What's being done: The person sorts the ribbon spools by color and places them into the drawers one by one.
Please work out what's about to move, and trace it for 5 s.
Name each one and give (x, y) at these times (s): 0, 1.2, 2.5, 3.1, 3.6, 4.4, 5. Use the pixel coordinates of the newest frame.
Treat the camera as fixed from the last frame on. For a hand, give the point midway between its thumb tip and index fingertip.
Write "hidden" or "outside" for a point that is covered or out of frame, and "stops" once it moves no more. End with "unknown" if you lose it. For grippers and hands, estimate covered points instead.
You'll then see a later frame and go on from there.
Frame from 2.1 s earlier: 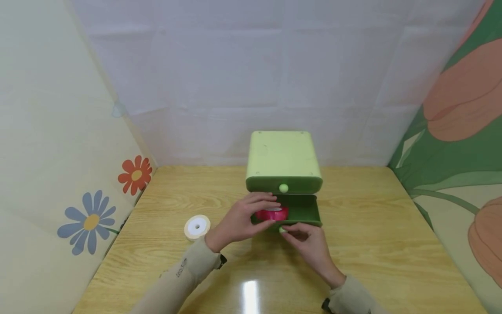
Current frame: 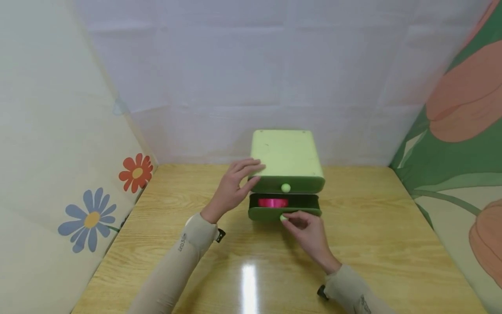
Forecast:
left hand: (254, 173) (254, 173) (260, 183) (259, 178) stops
right hand: (274, 219) (273, 213) (273, 214) (273, 213) (273, 213) (273, 208) (273, 205)

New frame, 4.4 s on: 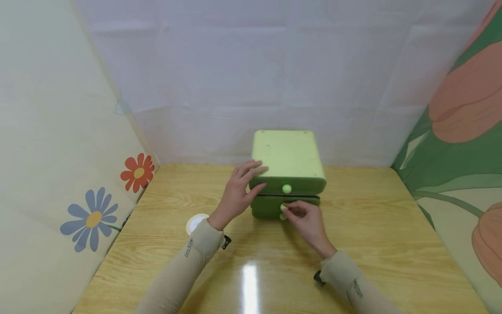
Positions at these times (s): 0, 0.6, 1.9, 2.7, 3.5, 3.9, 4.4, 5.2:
right hand: (274, 208) (274, 206) (274, 206) (279, 219) (273, 219) (272, 221) (273, 226) (274, 234)

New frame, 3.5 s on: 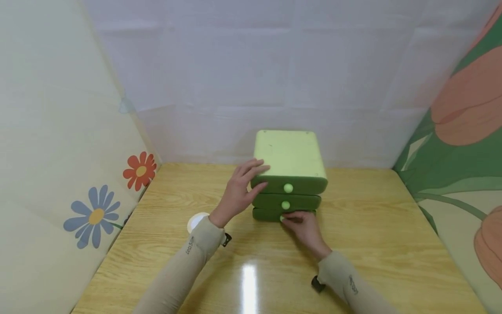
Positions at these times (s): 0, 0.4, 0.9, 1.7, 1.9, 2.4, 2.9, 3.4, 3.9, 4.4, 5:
green drawer with round knob: (284, 215) (284, 218) (285, 219) (285, 224) (285, 226) (286, 228) stops
right hand: (274, 219) (273, 221) (274, 226) (275, 234) (275, 237) (274, 242) (274, 246) stops

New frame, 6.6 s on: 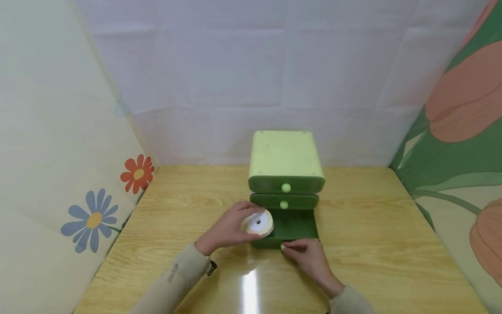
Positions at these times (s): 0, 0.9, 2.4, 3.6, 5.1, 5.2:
cream ribbon spool: (258, 223) (271, 225) (276, 228) (275, 217) stops
left hand: (254, 224) (266, 227) (268, 223) (261, 173) stops
right hand: (274, 247) (274, 248) (274, 247) (274, 248) (274, 238) (274, 237)

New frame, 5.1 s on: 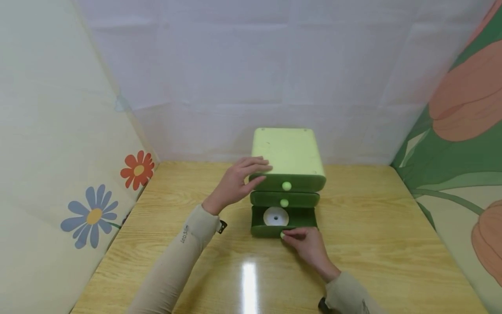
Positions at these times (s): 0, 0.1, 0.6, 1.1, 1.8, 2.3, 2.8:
green drawer with round knob: (285, 223) (285, 222) (284, 220) (283, 217) (283, 215) stops
right hand: (274, 236) (274, 235) (273, 228) (272, 223) (272, 218) stops

